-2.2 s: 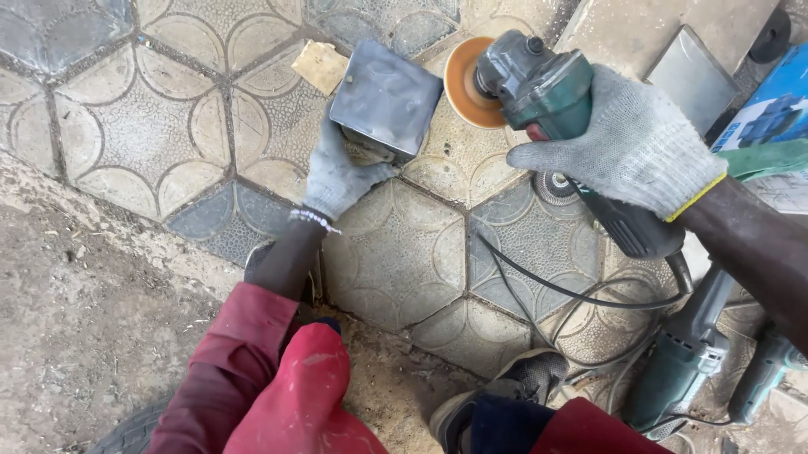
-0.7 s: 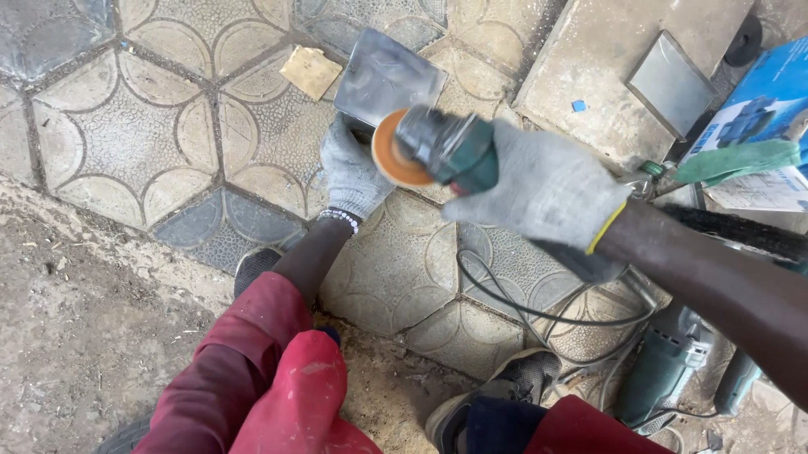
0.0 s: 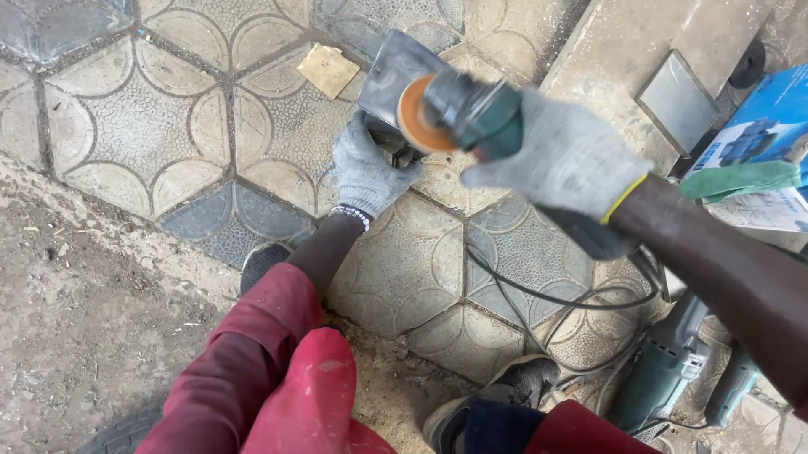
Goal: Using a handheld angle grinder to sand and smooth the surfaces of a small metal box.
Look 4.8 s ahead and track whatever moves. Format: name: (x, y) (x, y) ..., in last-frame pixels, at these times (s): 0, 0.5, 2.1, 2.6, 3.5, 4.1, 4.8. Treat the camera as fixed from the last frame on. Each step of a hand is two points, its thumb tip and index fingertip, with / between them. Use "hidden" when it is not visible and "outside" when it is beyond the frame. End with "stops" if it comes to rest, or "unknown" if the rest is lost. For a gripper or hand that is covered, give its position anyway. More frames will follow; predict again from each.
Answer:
green angle grinder with orange disc: (496, 126) (483, 147) (473, 152) (497, 146) (457, 117) (473, 71) (472, 75)
small square metal box: (398, 91) (404, 90) (421, 83) (416, 85) (415, 72) (410, 115) (407, 114)
left hand: (424, 161)/(386, 124) (513, 147)/(480, 135) (422, 140)/(416, 147) (434, 162)/(386, 122) (436, 167)/(401, 122) (421, 161)/(393, 127) (416, 161)/(394, 129)
right hand: (461, 187)/(492, 127) (454, 197)/(489, 135) (448, 204)/(481, 147) (469, 203)/(507, 144) (427, 174)/(474, 109) (436, 125)/(509, 64) (442, 123)/(512, 73)

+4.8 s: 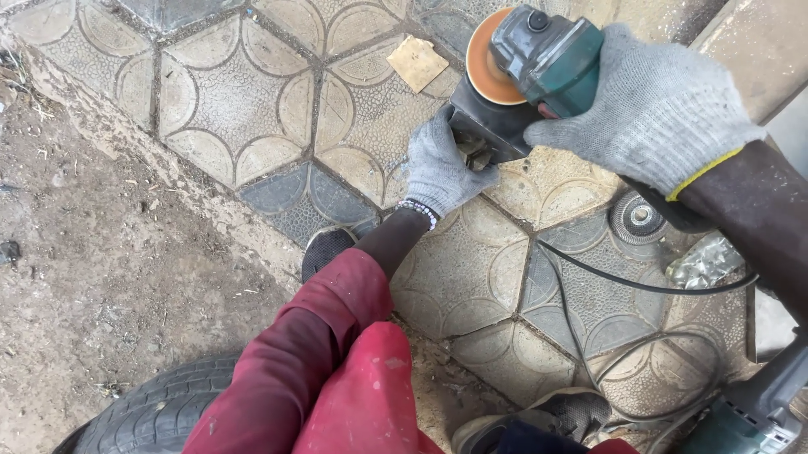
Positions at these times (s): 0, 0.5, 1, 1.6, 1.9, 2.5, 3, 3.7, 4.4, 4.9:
green angle grinder with orange disc: (574, 76) (570, 77) (580, 81) (587, 68) (627, 93) (595, 61) (642, 101) (652, 127) (643, 123) (574, 223)
small square metal box: (490, 111) (489, 112) (487, 112) (491, 106) (495, 98) (496, 105) (499, 96) (498, 92) (497, 94) (505, 96)
right hand: (531, 124)/(618, 78) (528, 129)/(610, 80) (528, 141)/(582, 107) (533, 129)/(592, 99) (564, 152)/(630, 106) (542, 118)/(591, 95) (581, 156)/(639, 115) (590, 181)/(640, 165) (577, 178)/(620, 147) (546, 269)/(558, 219)

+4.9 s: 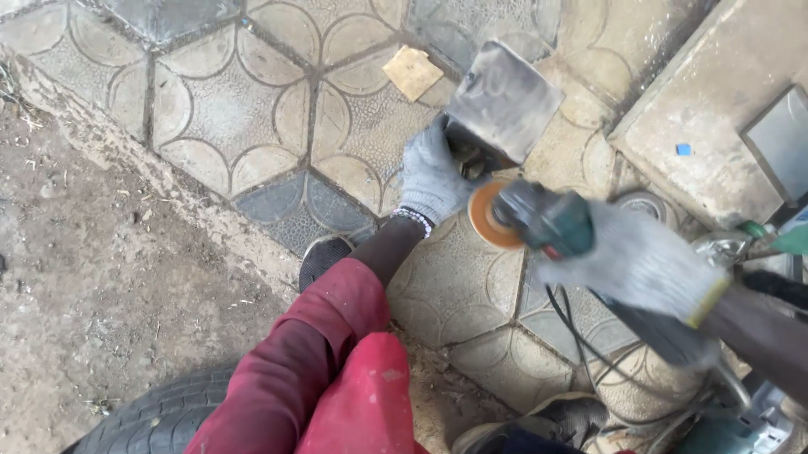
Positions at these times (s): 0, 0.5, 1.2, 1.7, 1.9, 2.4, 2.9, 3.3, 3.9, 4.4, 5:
green angle grinder with orange disc: (568, 230) (722, 233) (535, 261) (532, 284) (529, 280) (533, 273) (523, 279) (518, 283) (523, 281) (524, 277) (521, 273)
clear plastic bottle with green cap: (725, 247) (723, 252) (721, 256) (716, 255) (723, 214) (622, 122) outside (725, 270) (736, 261) stops
small blue piece of polishing compound: (683, 149) (683, 149) (683, 149) (683, 149) (683, 149) (683, 149) (683, 149) (683, 149) (690, 151) (563, 112) hidden
left hand: (487, 166)/(474, 132) (481, 171)/(437, 125) (522, 322)/(520, 287) (507, 335)/(497, 309) (507, 332)/(494, 307) (506, 331)/(496, 306) (503, 334)/(492, 310) (499, 335)/(498, 305) (498, 333)/(489, 309) (498, 331)/(488, 309) (494, 328)/(486, 308)
right hand: (541, 275)/(553, 226) (684, 247)/(677, 232) (654, 263)/(711, 270) (702, 260)/(738, 243) (712, 218)/(693, 206) (644, 142)/(639, 108) (782, 242)/(782, 234) (730, 270)/(760, 269) (670, 148)/(684, 141) (570, 112)/(559, 99) (541, 159)/(514, 112)

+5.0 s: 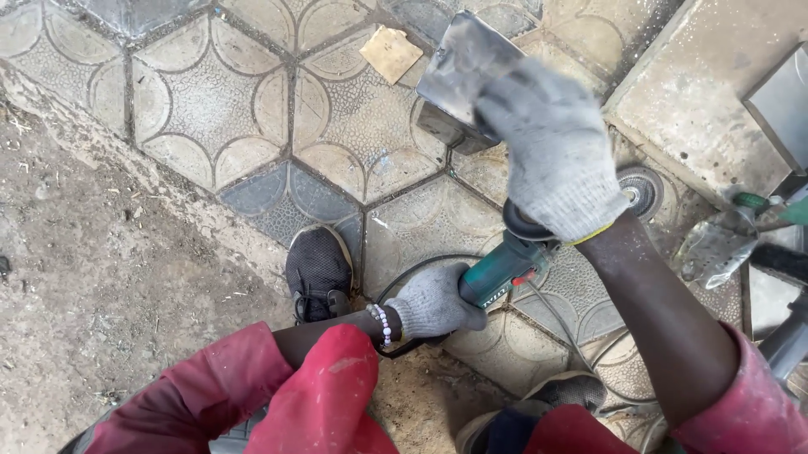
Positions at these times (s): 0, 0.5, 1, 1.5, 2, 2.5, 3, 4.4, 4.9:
right hand: (518, 146)/(485, 99) (519, 155)/(468, 100) (527, 143)/(431, 76) (521, 116)/(446, 60) (527, 151)/(476, 86) (525, 143)/(472, 48) (516, 127)/(434, 70) (529, 119)/(515, 102) (717, 165)/(728, 139)

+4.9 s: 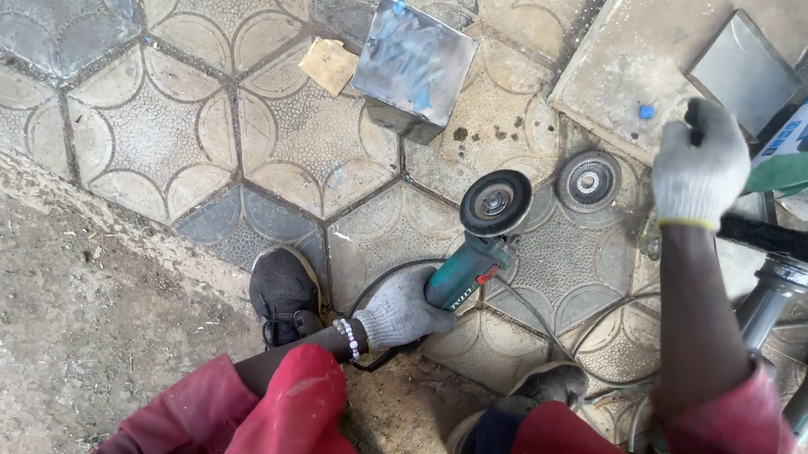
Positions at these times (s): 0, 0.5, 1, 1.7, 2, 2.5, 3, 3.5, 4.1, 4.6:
green angle grinder with orange disc: (471, 262) (536, 255) (539, 196) (545, 102) (496, 106) (478, 125) (519, 97) (509, 95) (514, 96) (506, 127)
small square metal box: (412, 72) (412, 72) (412, 72) (396, 86) (386, 90) (376, 85) (384, 87) (387, 89) (396, 88) (384, 89)
left hand: (453, 320)/(450, 298) (512, 343)/(494, 301) (453, 145)/(355, 86) (420, 146)/(359, 101) (421, 146)/(383, 114) (416, 149)/(387, 119) (416, 145)/(373, 110) (417, 150)/(372, 107) (426, 148)/(367, 98) (419, 150)/(376, 111)
right hand: (671, 139)/(679, 111) (521, 277)/(506, 245) unknown

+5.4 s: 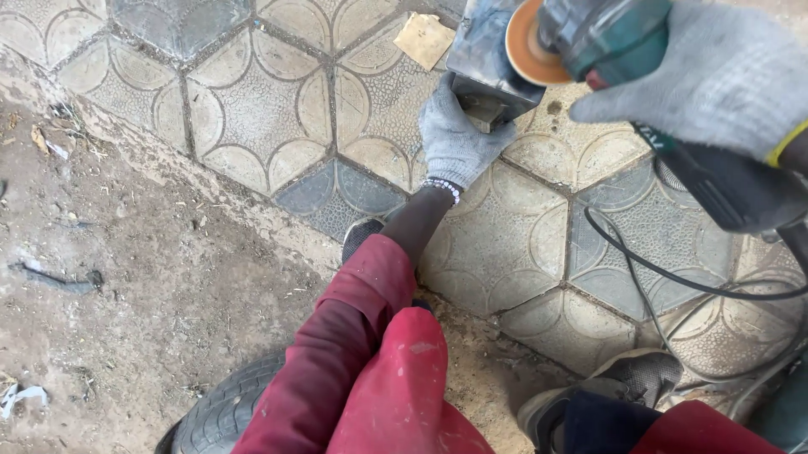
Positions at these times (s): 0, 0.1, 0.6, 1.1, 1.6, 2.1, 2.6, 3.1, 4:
green angle grinder with orange disc: (631, 53) (624, 55) (612, 86) (573, 122) (604, 91) (647, 37) (599, 89) (551, 130) (609, 20)
small square metal box: (490, 61) (487, 60) (498, 44) (505, 42) (498, 37) (499, 53) (499, 37) (515, 39) (501, 59)
left hand: (511, 122)/(460, 76) (513, 121)/(469, 84) (525, 121)/(484, 85) (517, 115)/(492, 104) (506, 111)/(481, 84) (513, 122)/(462, 78) (522, 125)/(477, 86) (497, 118)/(481, 120) (514, 125)/(465, 82)
right hand: (571, 114)/(605, 94) (564, 117)/(600, 85) (559, 145)/(603, 112) (535, 180)/(575, 136) (559, 154)/(600, 111) (576, 103)/(620, 87) (553, 146)/(594, 117) (517, 188)/(559, 139) (578, 81)/(597, 51)

